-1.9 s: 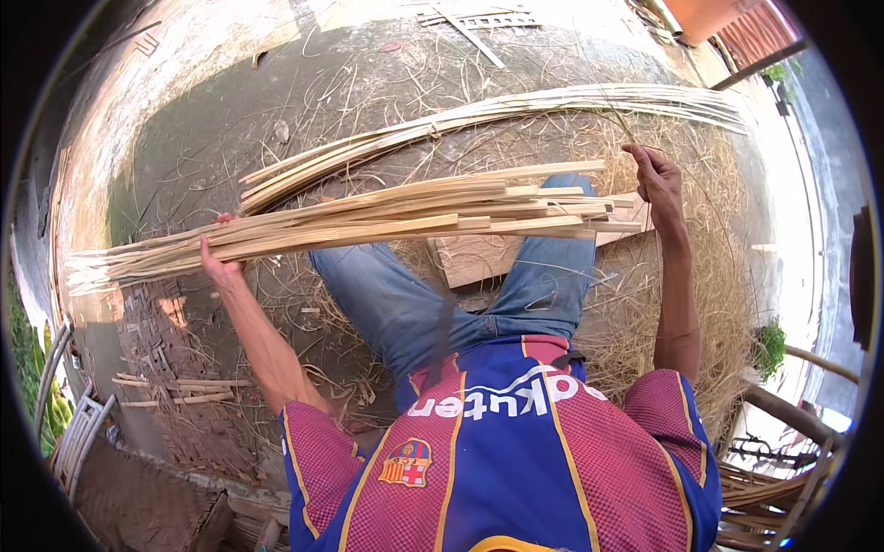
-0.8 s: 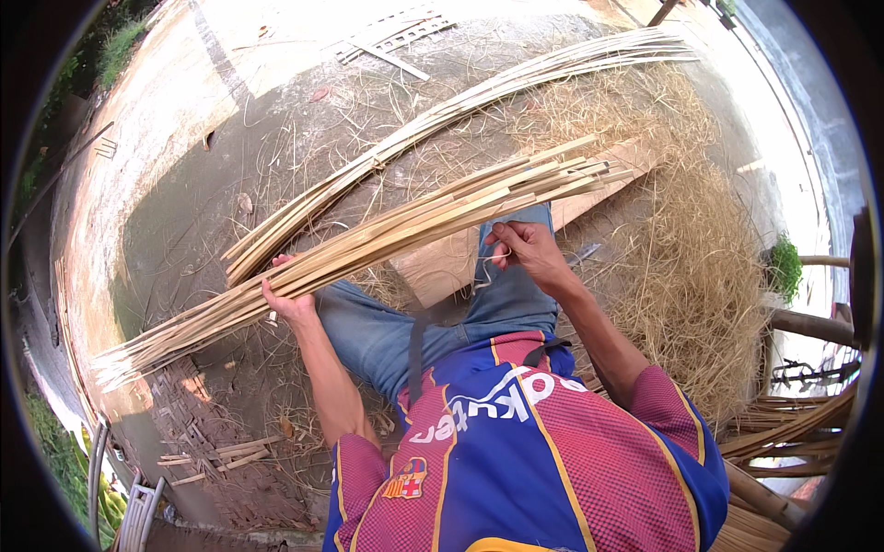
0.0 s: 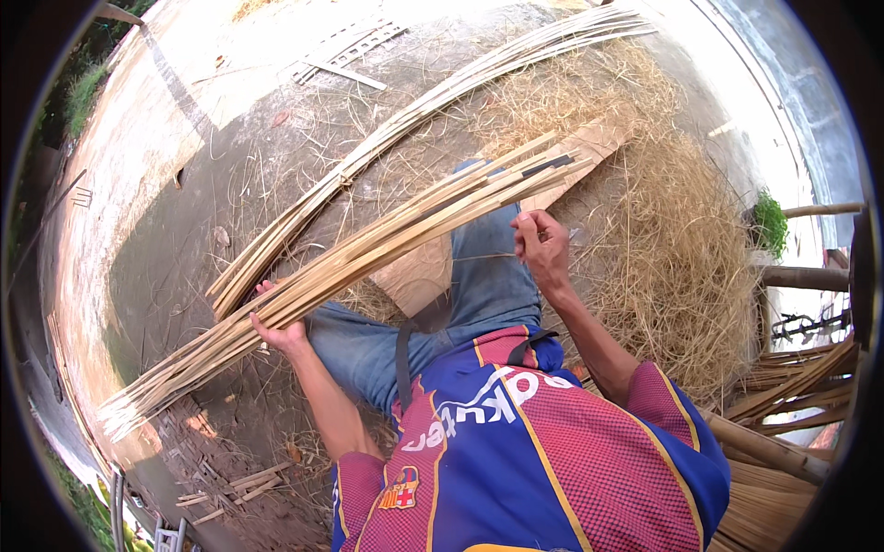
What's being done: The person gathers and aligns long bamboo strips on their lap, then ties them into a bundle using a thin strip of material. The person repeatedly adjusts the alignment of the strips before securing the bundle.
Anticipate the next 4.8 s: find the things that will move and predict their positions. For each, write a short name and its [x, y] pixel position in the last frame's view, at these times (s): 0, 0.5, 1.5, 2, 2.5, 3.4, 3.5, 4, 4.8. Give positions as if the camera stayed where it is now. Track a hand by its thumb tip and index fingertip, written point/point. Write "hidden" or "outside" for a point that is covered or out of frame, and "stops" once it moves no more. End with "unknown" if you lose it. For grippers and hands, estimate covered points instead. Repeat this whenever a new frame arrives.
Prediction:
loose bundle of long bamboo strips: [352, 258] [349, 260] [341, 267] [284, 314] [236, 364] [222, 324] [222, 321] [205, 345] [228, 358]
left hand: [252, 313]/[258, 286] [250, 313]/[258, 287] [253, 316]/[257, 288] [254, 315]/[259, 287] [250, 342]/[258, 291] [319, 385]/[330, 372] [314, 399]/[324, 387] [273, 323]/[266, 319] [344, 327]/[350, 323]
right hand: [520, 217]/[516, 218] [553, 204]/[546, 207] [484, 216]/[489, 211] [387, 281]/[352, 221] [386, 259]/[380, 235] [362, 213]/[350, 189] [363, 213]/[352, 189] [350, 226]/[341, 197] [377, 260]/[369, 231]

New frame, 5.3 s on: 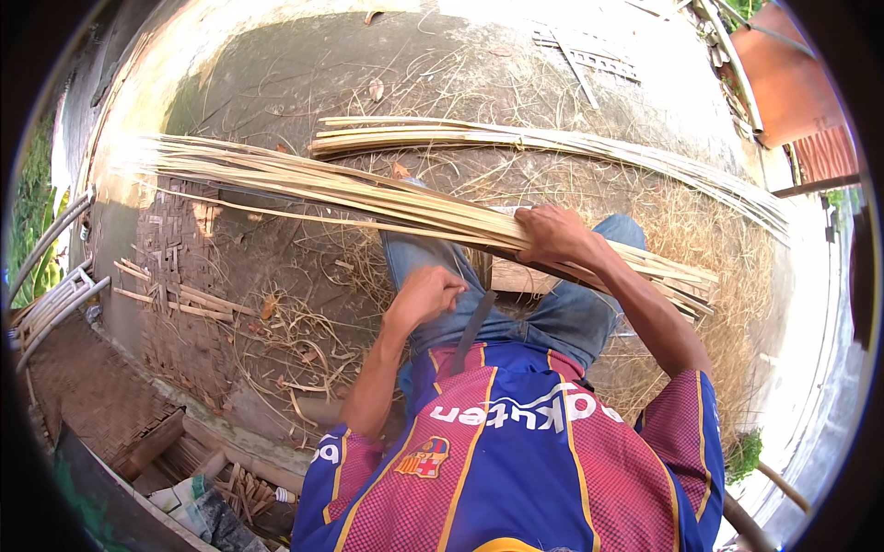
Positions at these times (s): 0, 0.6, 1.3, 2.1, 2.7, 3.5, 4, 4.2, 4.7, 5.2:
loose bundle of long bamboo strips: [421, 210] [447, 205] [416, 240] [370, 240] [370, 240] [374, 229] [366, 234] [379, 241] [390, 241] [393, 242]
left hand: [460, 291]/[463, 289] [251, 312]/[286, 287] [332, 232]/[354, 222] [298, 273]/[308, 271] [320, 257]/[341, 260] [338, 320]/[337, 333] [342, 230]/[360, 221] [340, 232]/[363, 220] [353, 227]/[364, 220] [351, 232]/[363, 226]
right hand: [524, 253]/[532, 230] [510, 278]/[523, 246] [476, 245]/[498, 242] [470, 159]/[467, 161] [547, 151]/[554, 148] [472, 267]/[474, 264] [472, 265]/[485, 263] [475, 271]/[486, 283] [485, 174]/[490, 156] [492, 219]/[497, 205]

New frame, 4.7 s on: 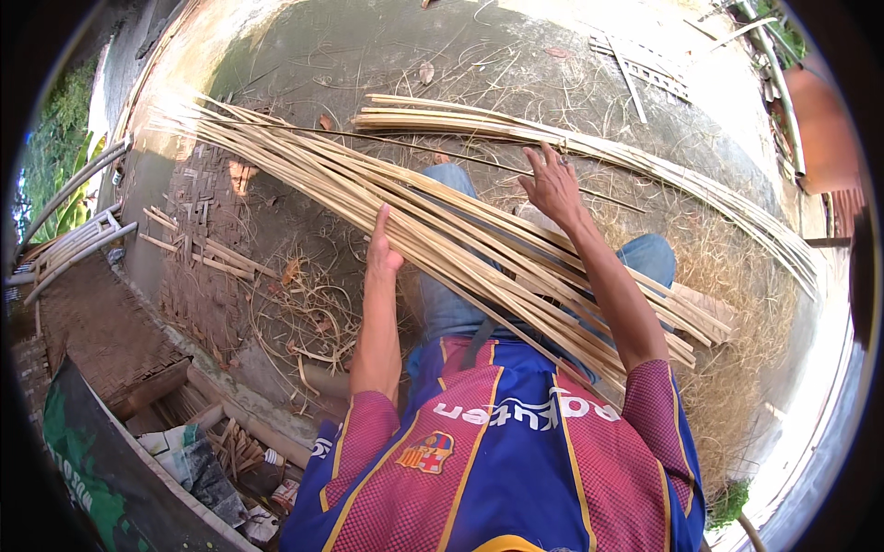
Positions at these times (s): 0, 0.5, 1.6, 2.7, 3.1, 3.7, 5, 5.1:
loose bundle of long bamboo strips: [421, 224] [424, 225] [427, 238] [420, 239] [417, 241] stops
left hand: [387, 205]/[400, 200] [385, 210]/[397, 206] [388, 217]/[392, 217] [390, 216]/[393, 211] [390, 217]/[395, 211] [386, 221]/[399, 212] [375, 224]/[393, 210] [377, 223]/[396, 207]
right hand: [524, 172]/[531, 155] [525, 218]/[533, 206] [523, 268]/[523, 256] [501, 255]/[512, 246] [511, 260]/[515, 257] [517, 270]/[524, 277] [510, 273]/[507, 258] [508, 265]/[510, 258]

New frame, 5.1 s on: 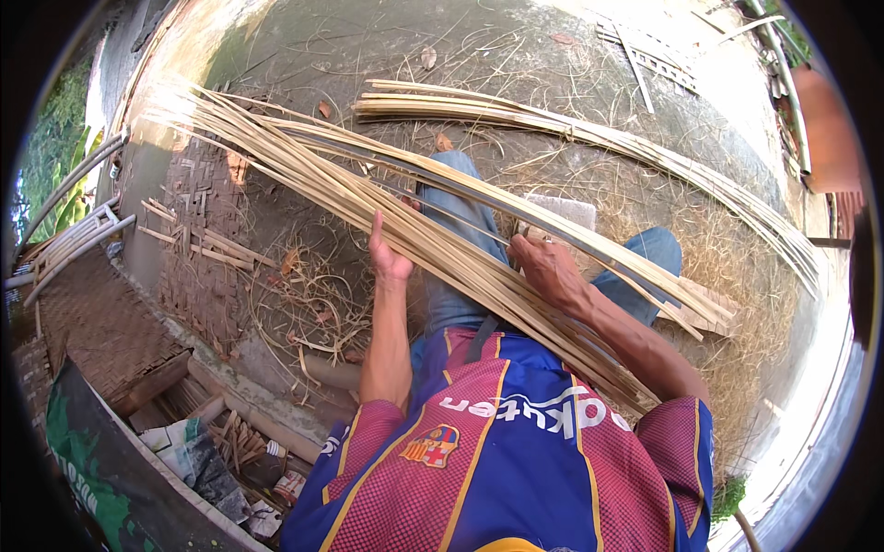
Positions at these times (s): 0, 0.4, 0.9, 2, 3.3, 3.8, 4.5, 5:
left hand: [377, 212]/[397, 195] [375, 214]/[396, 196] [373, 212]/[397, 197] [367, 215]/[392, 197] [433, 203]/[433, 189] stops
right hand: [513, 256]/[516, 249] [515, 260]/[523, 275] [520, 227]/[529, 218] [527, 198]/[535, 200] [475, 216]/[480, 199] [442, 191]/[448, 195] [757, 92]/[754, 100] [515, 237]/[518, 224]

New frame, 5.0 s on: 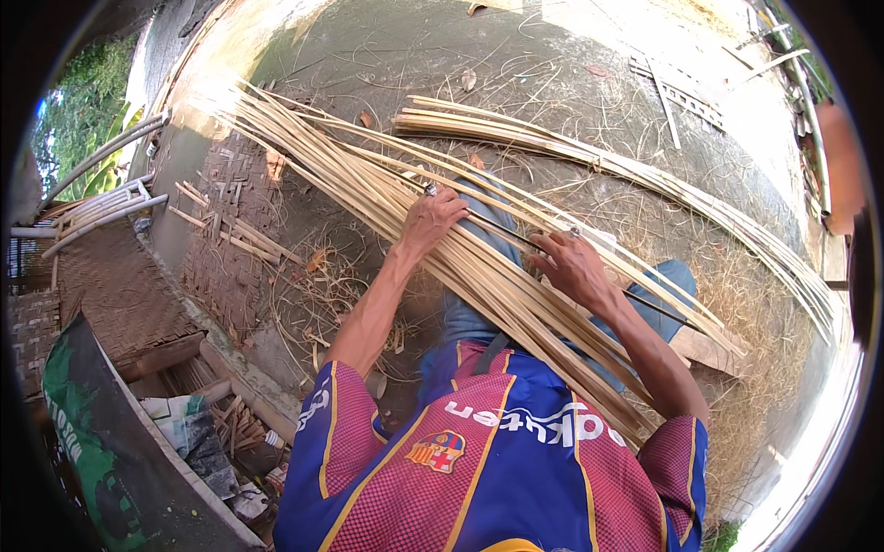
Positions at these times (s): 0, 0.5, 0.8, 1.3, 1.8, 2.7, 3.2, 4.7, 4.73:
loose bundle of long bamboo strips: [445, 246] [442, 246] [444, 245] [446, 243] [445, 232] [429, 211] [558, 246] [604, 270] [605, 269]
left hand: [464, 216]/[462, 209] [459, 220]/[459, 211] [444, 205]/[431, 182] [370, 232]/[404, 217] [383, 208]/[413, 185] [427, 189]/[447, 189] [451, 163]/[464, 161] [442, 169]/[462, 161] [442, 169]/[462, 160]
right hand: [535, 256]/[539, 245] [537, 254]/[538, 252] [538, 266]/[548, 265] [546, 229]/[563, 244] [537, 272]/[558, 264] [554, 322]/[585, 257] [716, 312]/[725, 281] [777, 362]/[759, 318] [775, 360]/[757, 317]

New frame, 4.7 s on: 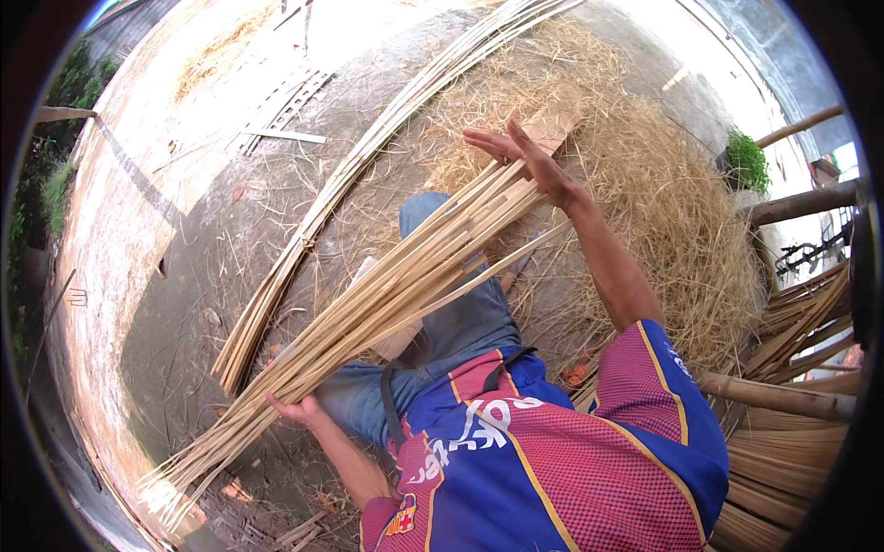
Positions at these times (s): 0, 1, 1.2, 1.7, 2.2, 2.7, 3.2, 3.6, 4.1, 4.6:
loose bundle of long bamboo strips: [366, 306] [357, 314] [354, 318] [349, 325] [340, 338] [348, 328] [342, 332] stops
right hand: [519, 120]/[473, 126] [545, 131]/[498, 118] [597, 141]/[550, 123] [520, 156]/[512, 141] [413, 260]/[430, 245] [607, 52]/[613, 45] [450, 275]/[464, 269] [489, 243]/[499, 241] [470, 266]/[481, 262] [510, 221]/[519, 217]

